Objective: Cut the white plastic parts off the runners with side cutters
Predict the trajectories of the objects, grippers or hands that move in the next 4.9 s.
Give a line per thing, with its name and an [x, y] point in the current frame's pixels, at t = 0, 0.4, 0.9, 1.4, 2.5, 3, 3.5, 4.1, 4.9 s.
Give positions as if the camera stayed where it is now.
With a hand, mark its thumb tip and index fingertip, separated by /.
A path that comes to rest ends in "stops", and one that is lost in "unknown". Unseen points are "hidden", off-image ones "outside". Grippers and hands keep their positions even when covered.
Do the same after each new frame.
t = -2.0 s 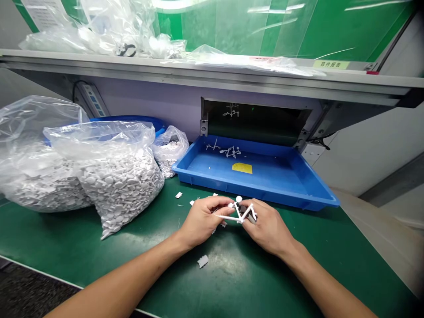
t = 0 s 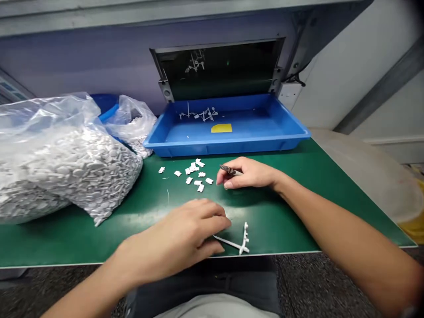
side cutters: [231, 170] [234, 159] [237, 142] [224, 161] [237, 152] [217, 169] [225, 161] [331, 114] [239, 152]
white plastic runner: [238, 244] [229, 201] [219, 158] [196, 149] [216, 157] [218, 154] [218, 154] hidden hidden
white plastic runner: [195, 63] [195, 63] [195, 63] [195, 63] [195, 63] [195, 63] [195, 63] [188, 60] [216, 134]
small white plastic part: hidden hidden [215, 169] [200, 160] [218, 151] hidden hidden hidden hidden
left hand: [220, 247]/[232, 234] [219, 211]/[218, 216] [207, 164]/[210, 162] [202, 163]/[202, 162] [220, 154]/[223, 153] [138, 119]/[141, 124] [140, 83]/[132, 82] [186, 74]/[183, 67] [217, 157]/[221, 156]
right hand: [226, 186]/[219, 183] [229, 178]/[218, 175] [224, 156]/[217, 151] [222, 166]/[220, 166] [232, 161]/[232, 165] [224, 172]/[220, 167] [229, 166]/[228, 167] [341, 105]/[343, 101] [229, 158]/[219, 139]

